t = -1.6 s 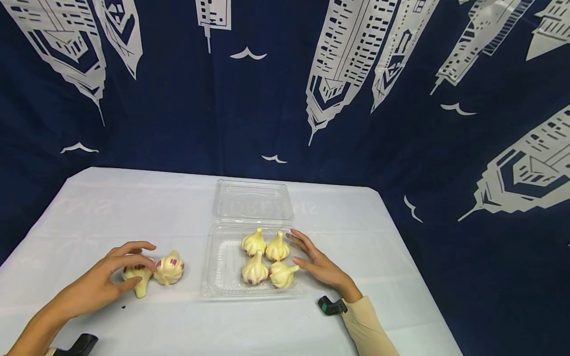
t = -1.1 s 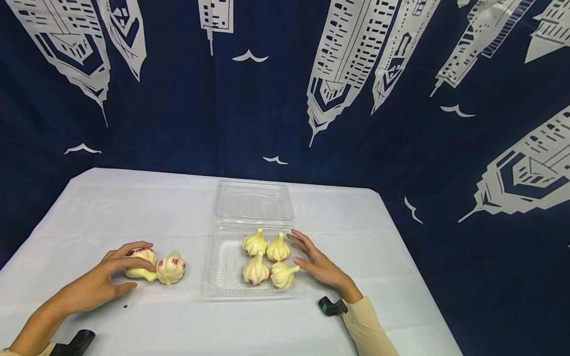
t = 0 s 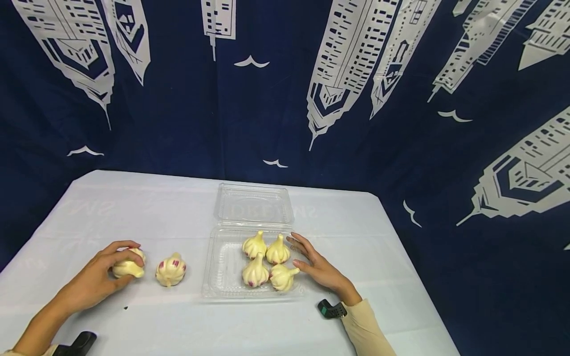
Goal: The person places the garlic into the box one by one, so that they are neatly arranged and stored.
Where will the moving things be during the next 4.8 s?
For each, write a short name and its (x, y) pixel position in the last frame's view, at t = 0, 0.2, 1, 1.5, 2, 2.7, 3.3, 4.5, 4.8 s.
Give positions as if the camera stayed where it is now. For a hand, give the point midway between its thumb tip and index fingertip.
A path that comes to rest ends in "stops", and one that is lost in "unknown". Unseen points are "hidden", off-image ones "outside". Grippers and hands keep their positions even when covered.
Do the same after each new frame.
white garlic bulb: (129, 263) (129, 261) (149, 245) (179, 235) (196, 232) (216, 231) (230, 237) (231, 247) (230, 248)
left hand: (145, 273) (146, 270) (166, 255) (198, 238) (214, 234) (228, 227) (239, 231) stops

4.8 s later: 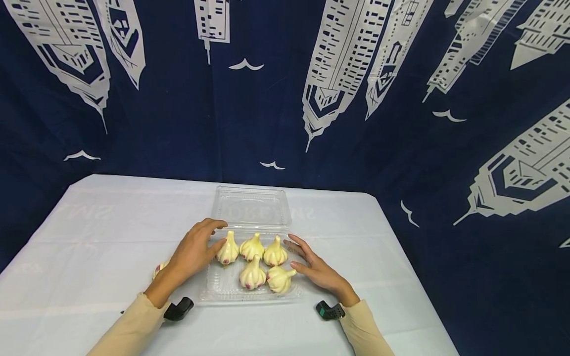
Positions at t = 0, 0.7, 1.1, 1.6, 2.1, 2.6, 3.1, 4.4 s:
white garlic bulb: (162, 270) (162, 270) (162, 270) (164, 274) (165, 274) (166, 266) (171, 256) (206, 266)
left hand: (232, 233) (194, 249) (181, 261) (182, 262) (184, 263) (182, 257) (185, 250) (222, 271)

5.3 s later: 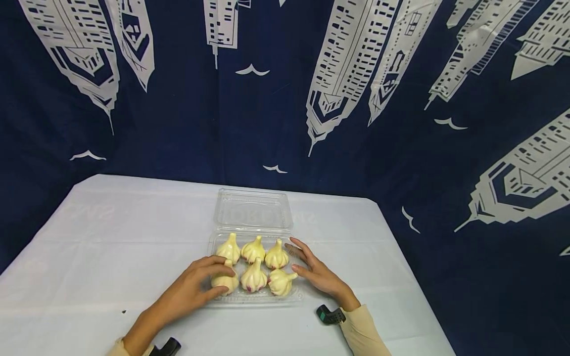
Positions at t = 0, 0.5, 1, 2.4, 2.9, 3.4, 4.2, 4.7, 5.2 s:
clear plastic clamshell box: (253, 248) (253, 248) (253, 248) (252, 245) (252, 244) (252, 241) (255, 234) (254, 241) (253, 258)
left hand: (238, 283) (238, 281) (222, 236) (223, 208) (224, 209) (225, 205) (218, 190) (214, 205) (211, 249)
right hand: (297, 252) (298, 252) (302, 233) (294, 206) (293, 208) (297, 201) (313, 193) (320, 213) (317, 253)

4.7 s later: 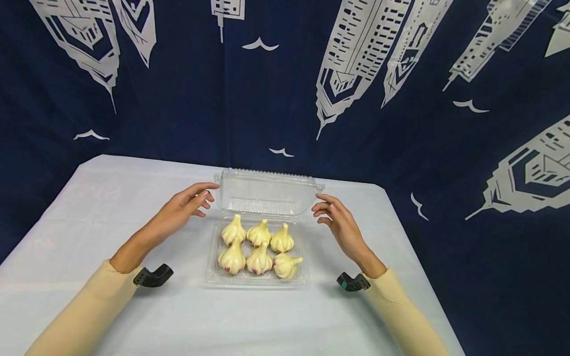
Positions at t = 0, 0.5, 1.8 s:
clear plastic clamshell box: (261, 227) (260, 244) (259, 238)
left hand: (220, 190) (217, 235) (222, 250)
right hand: (328, 200) (325, 240) (311, 253)

